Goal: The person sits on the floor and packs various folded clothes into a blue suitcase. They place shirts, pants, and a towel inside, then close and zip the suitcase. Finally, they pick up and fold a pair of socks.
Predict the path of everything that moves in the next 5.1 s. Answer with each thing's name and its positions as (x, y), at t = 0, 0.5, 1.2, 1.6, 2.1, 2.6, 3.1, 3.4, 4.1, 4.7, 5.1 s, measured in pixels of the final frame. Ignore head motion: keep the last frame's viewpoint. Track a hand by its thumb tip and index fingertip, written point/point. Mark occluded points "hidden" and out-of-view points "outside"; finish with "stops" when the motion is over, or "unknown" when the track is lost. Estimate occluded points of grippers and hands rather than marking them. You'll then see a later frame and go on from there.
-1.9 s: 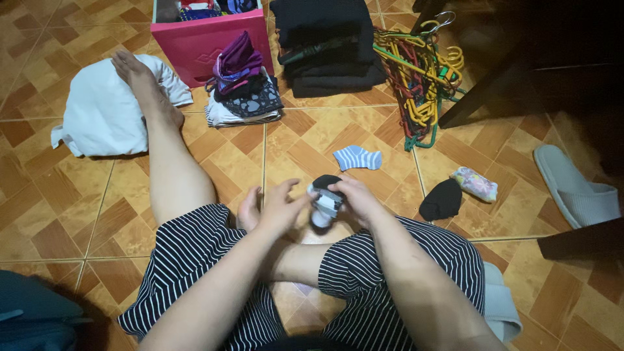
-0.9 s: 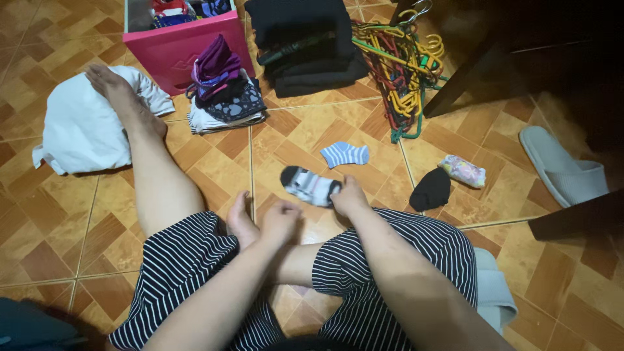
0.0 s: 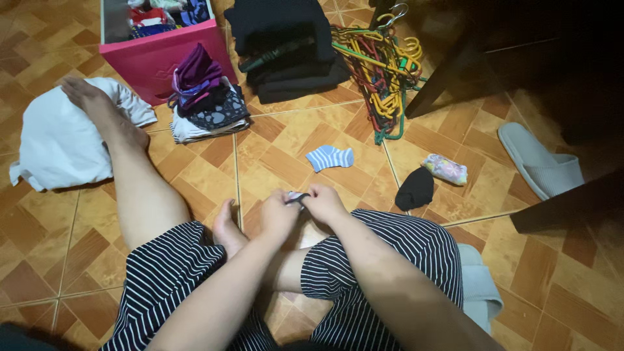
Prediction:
grey and black patterned sock: (295, 198) (309, 195) (289, 195) (274, 188) (292, 199) (294, 199) (289, 204) (297, 215) (277, 202) (287, 207) (291, 216)
left hand: (295, 203)/(287, 202) (302, 197)/(304, 198) (275, 181)/(282, 185) (245, 177)/(251, 179) (262, 214)/(260, 219) (293, 212)/(284, 203) (289, 207)/(278, 212) (291, 220)/(283, 217) (256, 192)/(259, 197) (264, 207)/(251, 193) (287, 231)/(294, 216)
right hand: (305, 200)/(311, 201) (321, 192)/(322, 185) (300, 194)/(283, 193) (311, 184)/(307, 185) (325, 171)/(320, 163) (302, 189)/(302, 163) (293, 208)/(292, 199) (309, 189)/(305, 189) (286, 202)/(280, 201) (322, 195)/(327, 185) (331, 182)/(320, 171)

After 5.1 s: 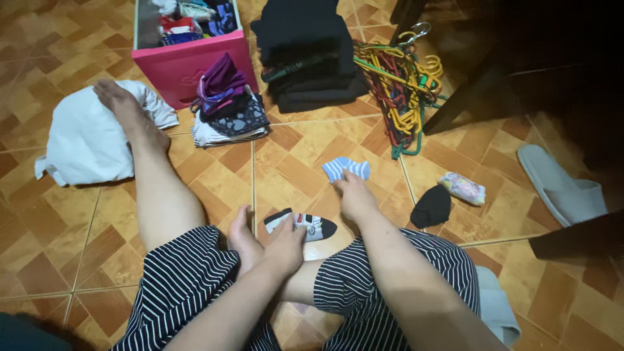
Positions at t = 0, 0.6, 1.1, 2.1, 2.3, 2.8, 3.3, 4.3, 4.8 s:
grey and black patterned sock: (304, 226) (303, 235) (301, 245) (329, 231) (321, 229) (326, 219) (334, 194) (318, 165) (312, 160)
blue and white striped sock: (346, 169) (343, 180) (297, 224) (340, 217) (350, 216) (360, 209) (362, 208) (326, 171) (298, 157)
left hand: (300, 241)/(307, 226) (296, 253)/(303, 234) (286, 220)/(287, 217) (293, 230)/(291, 235) (294, 206)/(310, 218) (318, 201)/(311, 198) (327, 212)/(329, 207) (316, 183)/(314, 178) (302, 162)/(294, 153)
right hand: (346, 194)/(335, 182) (336, 190)/(339, 180) (313, 231)/(309, 218) (347, 215)/(342, 203) (365, 206)/(360, 204) (377, 204)/(379, 191) (379, 192)/(377, 181) (350, 161)/(352, 150) (320, 168)/(323, 162)

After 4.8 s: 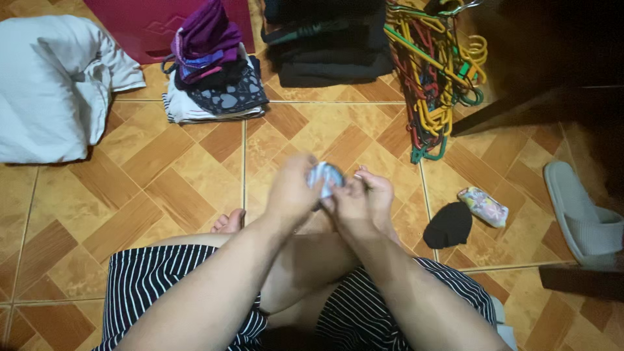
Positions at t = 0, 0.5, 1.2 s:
grey and black patterned sock: (333, 174) (300, 160) (299, 139)
blue and white striped sock: (323, 179) (321, 167) (306, 160)
left hand: (322, 179)/(312, 163) (327, 173)/(340, 196) (301, 183)/(301, 171)
right hand: (341, 183)/(344, 175) (341, 185)/(346, 174) (312, 207)/(306, 189)

